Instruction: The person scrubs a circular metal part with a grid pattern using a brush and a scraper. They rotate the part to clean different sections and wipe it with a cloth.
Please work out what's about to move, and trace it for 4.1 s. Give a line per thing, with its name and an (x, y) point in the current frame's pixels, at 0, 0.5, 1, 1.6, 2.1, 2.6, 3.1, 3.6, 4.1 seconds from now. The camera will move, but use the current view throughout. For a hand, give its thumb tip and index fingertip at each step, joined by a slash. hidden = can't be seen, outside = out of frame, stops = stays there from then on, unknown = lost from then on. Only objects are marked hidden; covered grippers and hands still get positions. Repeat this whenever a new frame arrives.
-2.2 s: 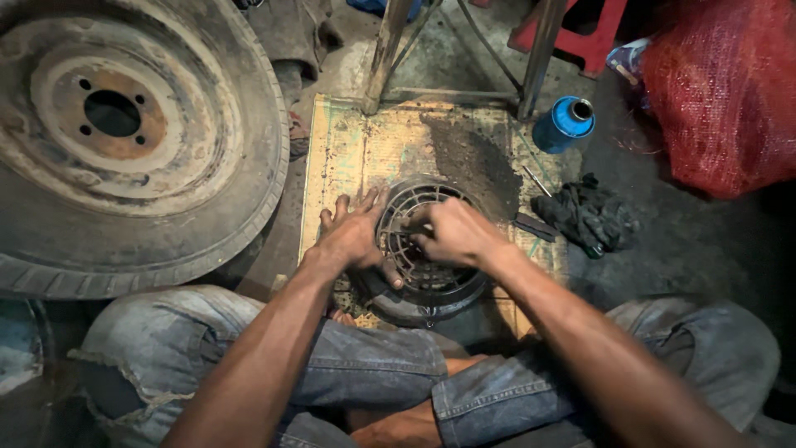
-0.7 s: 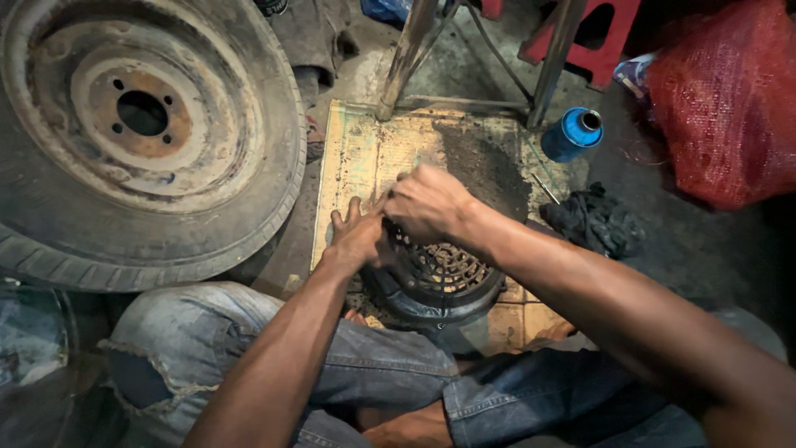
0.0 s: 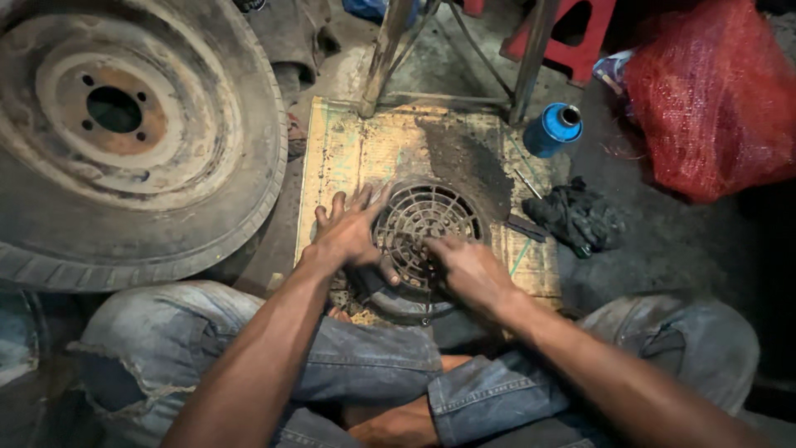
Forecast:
round metal cover with grille: (423, 246) (420, 246) (423, 247) (419, 249) (419, 247) (421, 247) (419, 246) (398, 228) (369, 201)
flat metal scraper blade: (425, 241) (414, 253) (403, 264) (422, 247) (437, 234) (453, 255) (447, 249) (446, 225) (424, 192)
left hand: (390, 281)/(388, 183) (390, 284)/(390, 186) (389, 283)/(388, 184) (390, 284)/(371, 179) (392, 282)/(376, 181) (414, 244)/(380, 173) (412, 235)/(374, 184) (387, 201)/(347, 192) (370, 170)/(344, 156)
right hand: (445, 272)/(424, 236) (453, 234)/(443, 214) (433, 274)/(410, 248) (416, 234)/(407, 221) (450, 259)/(436, 235) (470, 263)/(457, 243) (487, 253)/(451, 238) (461, 233)/(466, 218) (460, 214)/(432, 182)

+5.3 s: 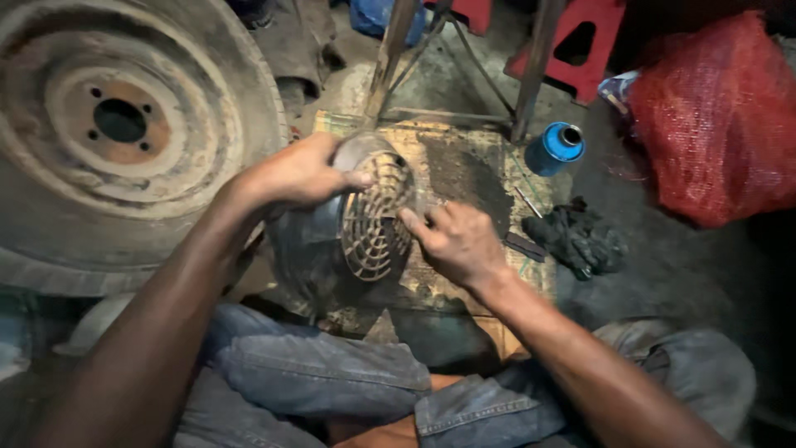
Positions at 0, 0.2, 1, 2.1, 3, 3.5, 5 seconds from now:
flat metal scraper blade: (408, 209) (400, 224) (403, 222) (408, 239) (423, 214) stops
left hand: (370, 183)/(355, 164) (374, 178)/(354, 161) (348, 174)/(344, 156) (371, 190)/(344, 159) (369, 190)/(344, 164) (366, 184)/(337, 159) (356, 189)/(333, 165)
right hand: (432, 234)/(406, 216) (402, 228)/(408, 218) (417, 237)/(415, 225) (414, 248)/(422, 262) (433, 229)/(432, 217) (446, 226)/(446, 219) (454, 228)/(436, 209)

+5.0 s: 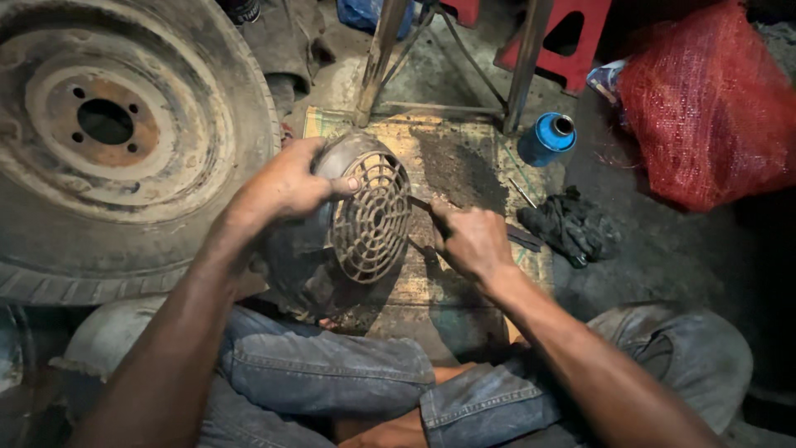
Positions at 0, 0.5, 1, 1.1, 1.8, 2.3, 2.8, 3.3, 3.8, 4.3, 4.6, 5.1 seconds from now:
flat metal scraper blade: (423, 205) (420, 191) (428, 210) (428, 198) (433, 199) (420, 216) (417, 229) (423, 220) (422, 219) (429, 225) (418, 255) (413, 262)
left hand: (353, 188)/(328, 164) (342, 180)/(327, 155) (352, 182)/(326, 155) (350, 181)/(326, 150) (346, 179)/(318, 152) (343, 178)/(317, 152) (352, 179)/(321, 154) (347, 182)/(319, 149) (345, 179)/(321, 157) (344, 182)/(324, 152) (340, 180)/(319, 153) (343, 184)/(330, 155)
right hand: (453, 225)/(434, 205) (460, 216)/(432, 188) (446, 223)/(436, 203) (459, 222)/(444, 204) (454, 216)/(453, 207) (435, 247)/(430, 224) (427, 240)/(429, 236) (449, 234)/(438, 222) (440, 246)/(434, 227) (442, 228)/(449, 221) (435, 259)/(441, 261) (440, 263)/(436, 271)

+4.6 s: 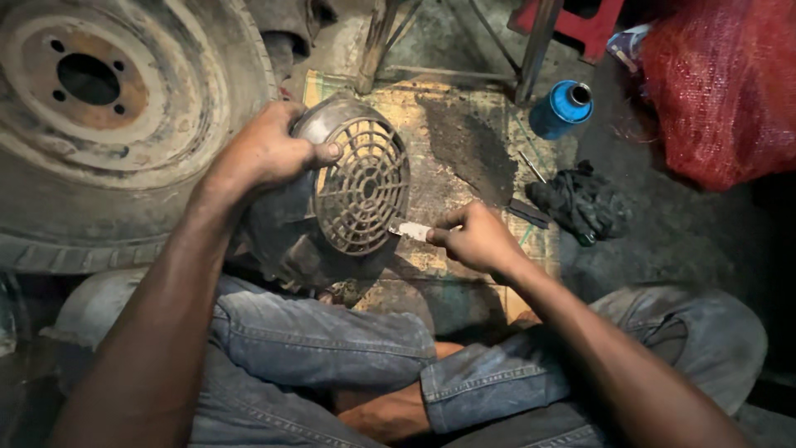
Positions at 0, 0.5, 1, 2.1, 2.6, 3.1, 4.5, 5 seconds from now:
round metal cover with grille: (335, 192) (333, 192) (338, 195) (309, 143) (315, 140) (328, 144) (353, 149) (341, 148)
flat metal scraper blade: (415, 231) (410, 239) (409, 226) (415, 190) (378, 191) (376, 196) (385, 189) (425, 172)
left hand: (335, 151)/(312, 122) (338, 156)/(324, 124) (347, 158)/(327, 123) (301, 118)/(292, 97) (310, 128)/(302, 88) (323, 142)/(312, 98) (346, 150)/(330, 116) (337, 146)/(323, 108)
right hand: (432, 236)/(438, 239) (438, 241)/(433, 248) (417, 222)/(428, 217) (431, 201)/(432, 190) (389, 196)/(390, 200) (388, 205)/(390, 203) (422, 219)/(412, 206) (445, 198)/(446, 185)

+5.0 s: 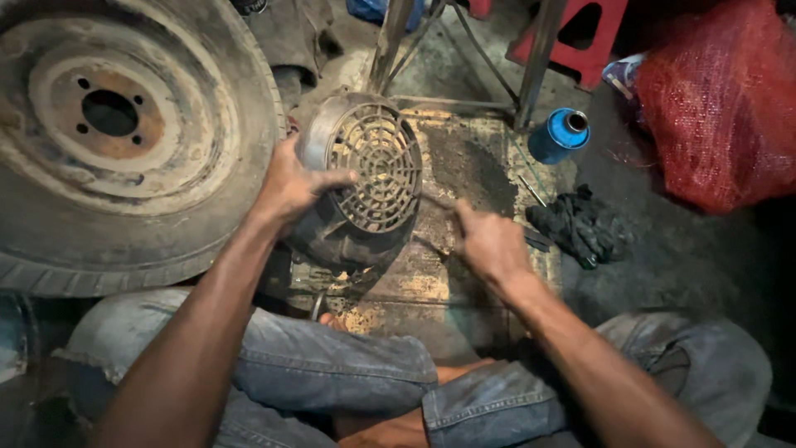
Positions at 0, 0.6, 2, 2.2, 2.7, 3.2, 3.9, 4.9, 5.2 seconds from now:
round metal cover with grille: (357, 179) (366, 181) (385, 177) (374, 175) (375, 176) (370, 179) (379, 176) stops
flat metal scraper blade: (438, 200) (413, 235) (413, 235) (412, 226) (439, 209) (436, 209) (431, 244) (406, 191) (406, 192)
left hand: (353, 178)/(340, 142) (362, 181)/(351, 146) (380, 194)/(377, 139) (368, 184)/(363, 138) (369, 189)/(364, 145) (373, 185)/(362, 139) (378, 189)/(370, 133) (374, 147)/(371, 145) (386, 152)/(384, 161)
right hand: (458, 226)/(458, 214) (453, 256)/(432, 235) (441, 263)/(430, 238) (450, 249)/(431, 223) (482, 218)/(467, 209) (471, 236)/(460, 221) (435, 245)/(457, 250) (422, 210)/(429, 208) (421, 209)/(432, 215)

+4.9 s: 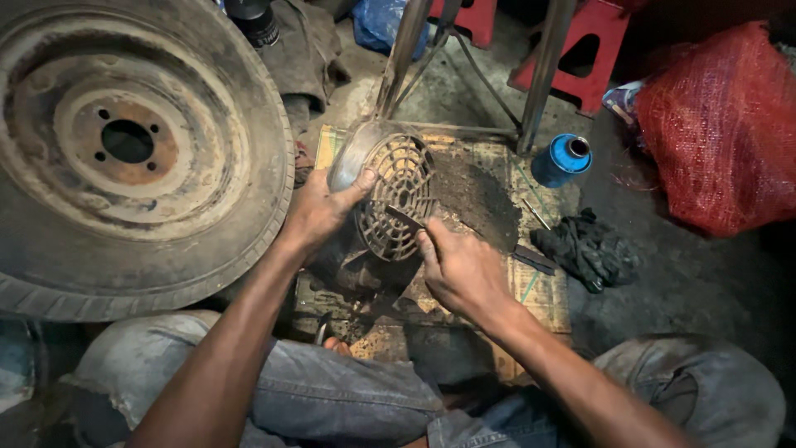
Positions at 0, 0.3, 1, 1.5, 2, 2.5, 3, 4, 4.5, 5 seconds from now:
round metal cover with grille: (379, 205) (383, 205) (382, 210) (381, 206) (380, 209) (385, 211) (395, 210) (382, 213) (362, 209) (364, 215)
flat metal scraper blade: (405, 218) (405, 219) (406, 216) (399, 213) (406, 215) (423, 203) (414, 207) (441, 257) (451, 276) (451, 276)
dark crumpled cloth: (585, 250) (585, 250) (585, 250) (585, 250) (585, 250) (585, 250) (585, 250) (585, 250) (592, 247) (498, 195)
left hand: (373, 176)/(370, 172) (385, 180)/(384, 188) (380, 178)/(377, 196) (380, 181)/(373, 206) (379, 180)/(374, 197) (380, 181)/(382, 187) (388, 183)/(389, 193) (360, 172)/(368, 177) (318, 147)/(327, 179) (329, 155)/(334, 148)
right hand: (421, 236)/(428, 234) (420, 235)/(431, 240) (423, 230)/(431, 236) (416, 237)/(432, 241) (420, 234)/(433, 238) (439, 219)/(449, 229) (433, 221)/(439, 226) (412, 238)/(418, 233) (555, 225)/(578, 229) (506, 196)/(517, 180)

